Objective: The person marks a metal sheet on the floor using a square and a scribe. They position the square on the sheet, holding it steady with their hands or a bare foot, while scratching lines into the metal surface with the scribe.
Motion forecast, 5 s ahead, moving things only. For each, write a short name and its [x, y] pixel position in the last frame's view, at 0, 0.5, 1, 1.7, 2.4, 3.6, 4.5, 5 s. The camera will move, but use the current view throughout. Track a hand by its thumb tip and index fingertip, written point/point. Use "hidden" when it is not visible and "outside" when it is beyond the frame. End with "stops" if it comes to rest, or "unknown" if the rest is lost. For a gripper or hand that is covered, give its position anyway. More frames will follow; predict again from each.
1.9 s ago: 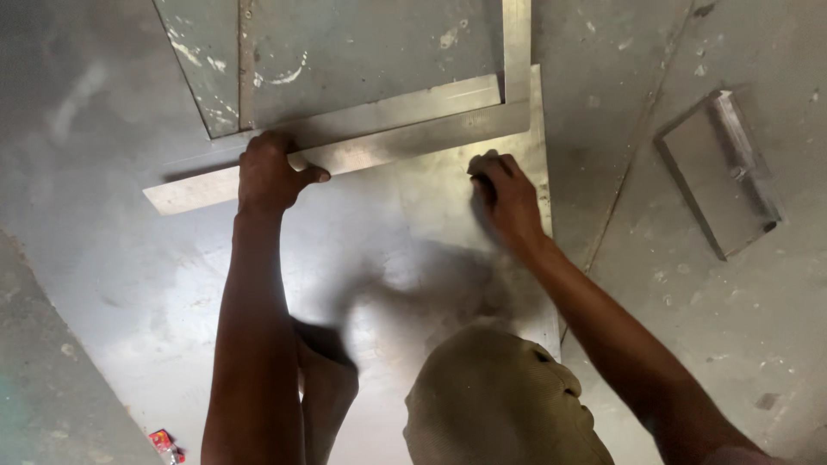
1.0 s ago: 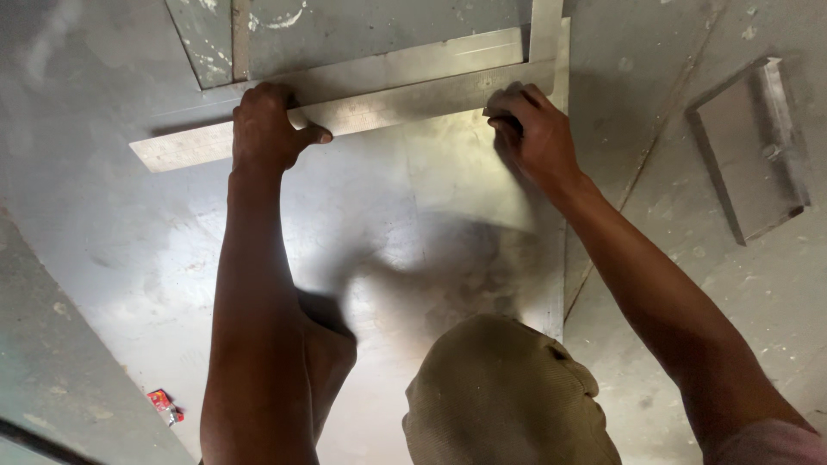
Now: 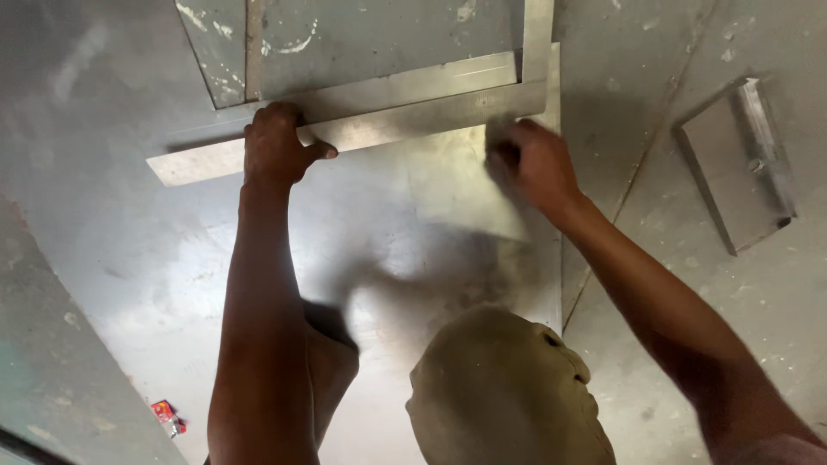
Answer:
L-shaped steel square: [398, 124] [397, 121] [323, 147] [344, 135] [346, 134] [336, 136] [342, 133] [319, 139]
small metal scribe: [498, 147] [490, 129] [440, 166] [445, 162] [326, 182] [312, 165] [316, 165] [416, 176]
left hand: [333, 156]/[304, 122] [332, 154]/[305, 120] [211, 198]/[172, 164] [226, 180]/[204, 146] [231, 181]/[208, 151] [230, 182]/[209, 153] [229, 182]/[207, 155] [209, 180]/[191, 146]
right hand: [496, 161]/[497, 148] [496, 133]/[492, 129] [453, 166]/[456, 150] [448, 166]/[450, 161] [338, 187]/[325, 182] [323, 174]/[314, 167] [326, 172]/[319, 166] [402, 192]/[402, 186]

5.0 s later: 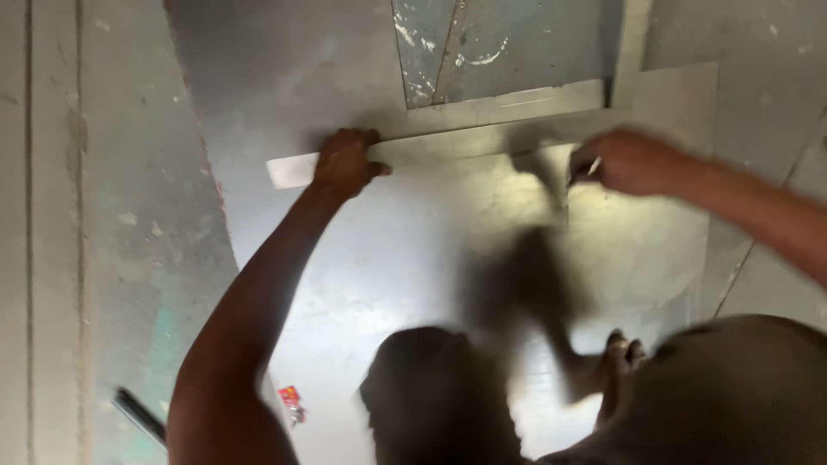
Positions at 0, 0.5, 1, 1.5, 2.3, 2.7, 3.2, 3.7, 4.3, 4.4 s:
L-shaped steel square: [485, 141] [350, 172] [361, 166] [361, 173] [361, 175] stops
small metal scribe: [591, 168] [516, 182] [449, 195] [466, 207] [431, 172] [431, 172] [431, 173] [429, 175] [427, 177] hidden
left hand: [384, 174]/[372, 145] [285, 198]/[270, 165] stops
right hand: [576, 182]/[571, 178] [470, 202]/[462, 186] [455, 201]/[456, 197] [473, 211]/[469, 199] [436, 177]/[431, 170] [457, 227]/[453, 225] [437, 178]/[433, 172] [456, 229]/[459, 226] [437, 182]/[433, 180] [444, 206]/[441, 204]

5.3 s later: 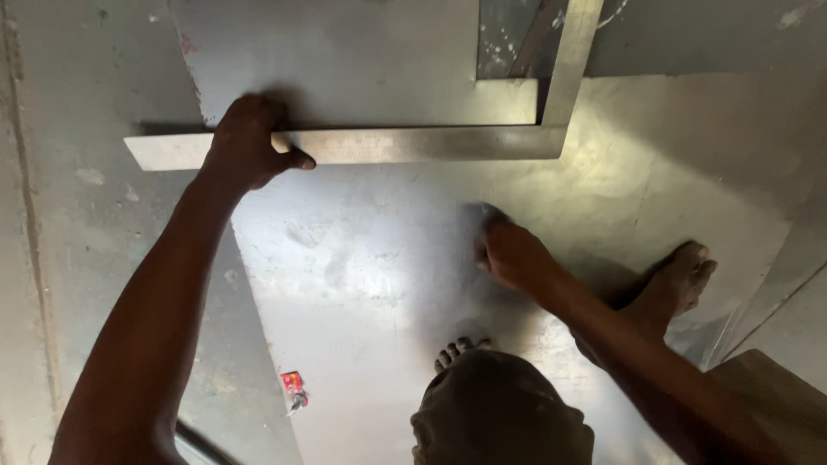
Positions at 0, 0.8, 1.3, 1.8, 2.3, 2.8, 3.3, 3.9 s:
L-shaped steel square: [394, 145] [394, 151] [396, 139] [401, 148] [499, 176] [623, 320] [626, 305] [605, 290]
small metal scribe: hidden hidden [478, 161] [534, 238] outside [717, 377] [712, 365] [706, 351]
left hand: [311, 163]/[284, 117] [311, 164]/[285, 117] [311, 165]/[285, 125] [305, 175]/[284, 138] [394, 237]/[373, 217] [549, 333]/[537, 311] [535, 322]/[513, 290] [532, 316]/[522, 283]
right hand: [477, 232]/[478, 224] [487, 226]/[483, 222] [494, 174]/[486, 174] [535, 242]/[531, 231] outside [705, 352]/[705, 343] [713, 344]/[713, 334] [710, 358]/[711, 348]

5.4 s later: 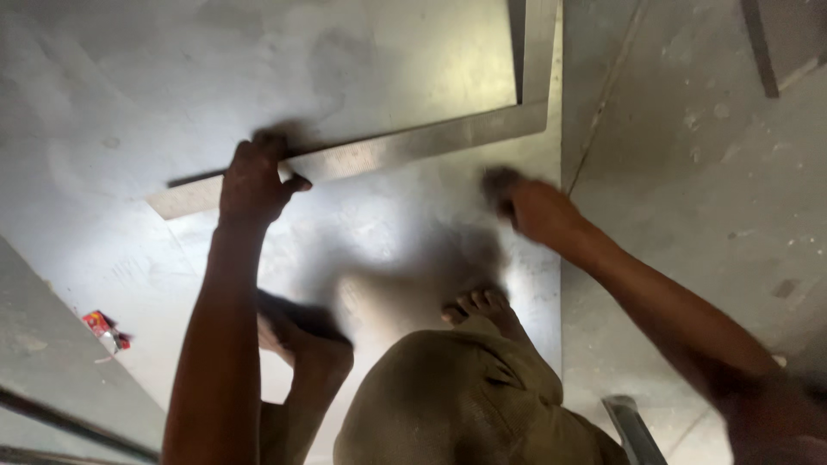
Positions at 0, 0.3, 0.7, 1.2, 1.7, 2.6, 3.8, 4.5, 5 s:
L-shaped steel square: [394, 149] [398, 148] [395, 146] [396, 146] [395, 147] [396, 148] [349, 164] [334, 165] [336, 166]
small metal scribe: hidden [490, 147] [487, 145] [488, 145] [489, 146] [490, 149] [463, 206] [315, 195] [317, 195]
left hand: [309, 189]/[286, 150] [308, 189]/[286, 151] [309, 188]/[287, 152] [309, 188]/[287, 146] [310, 188]/[289, 153] [310, 188]/[287, 152] [254, 206]/[230, 173] [253, 208]/[219, 178] [255, 209]/[220, 177]
right hand: [509, 211]/[504, 209] [495, 154]/[493, 143] [500, 154]/[493, 146] [503, 191]/[491, 184] [496, 154]/[490, 145] [503, 157]/[494, 148] [469, 209]/[459, 198] [325, 201]/[319, 194] [329, 199]/[318, 195]

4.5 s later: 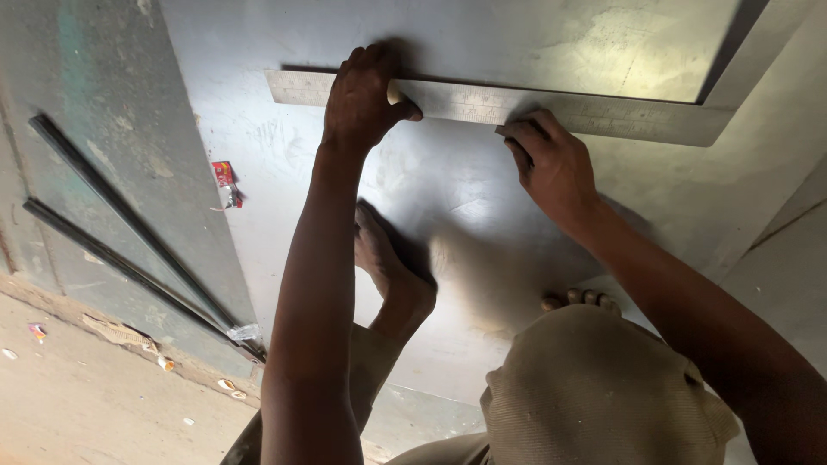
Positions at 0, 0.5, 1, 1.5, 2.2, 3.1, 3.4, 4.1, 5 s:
L-shaped steel square: [523, 106] [523, 107] [524, 107] [522, 105] outside [758, 8] [751, 33] [757, 15] [774, 5]
small metal scribe: [501, 130] [503, 131] [504, 132] [502, 130] [671, 225] hidden hidden hidden hidden
left hand: [416, 118]/[401, 73] [416, 121]/[401, 72] [415, 117]/[400, 64] [414, 119]/[400, 70] [578, 130]/[546, 113] outside outside outside [772, 28]/outside
right hand: [507, 142]/[506, 132] [511, 140]/[504, 132] [508, 149]/[508, 147] [509, 142]/[503, 132] [658, 231]/[664, 205] [617, 241]/[678, 225] [619, 239]/[678, 225] [618, 239]/[674, 224] outside

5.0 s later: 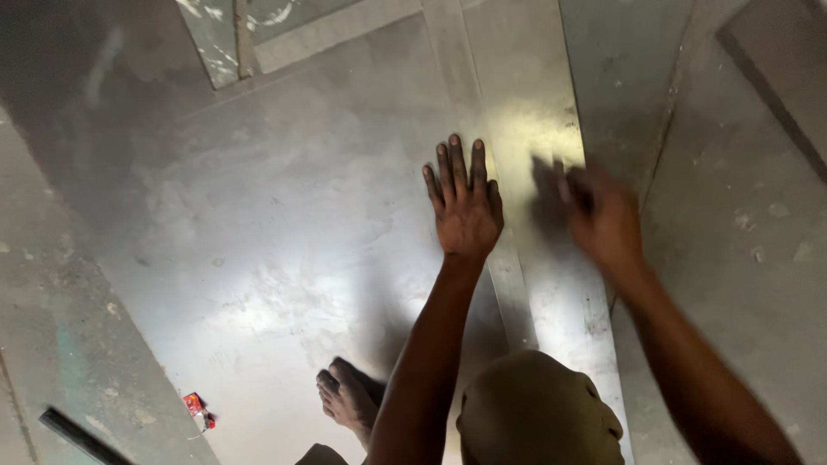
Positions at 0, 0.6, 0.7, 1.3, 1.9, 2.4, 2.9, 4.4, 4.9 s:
L-shaped steel square: [481, 174] [486, 166] [485, 169] [399, 184] [344, 224] [375, 199] [465, 215] [322, 233] [326, 228]
left hand: [494, 182]/[476, 140] [497, 184]/[480, 142] [496, 180]/[479, 138] [427, 210]/[390, 173] [313, 222]/[291, 181] [291, 225]/[270, 188] [465, 236]/[447, 214] [336, 200]/[298, 162] [341, 197]/[307, 159]
right hand: [564, 187]/[557, 163] [492, 72]/[499, 72] [516, 188]/[522, 190] [575, 258]/[574, 237] [348, 247]/[347, 215] [385, 335]/[412, 319] [412, 359]/[437, 363] [359, 376]/[382, 356] [357, 375]/[381, 356]

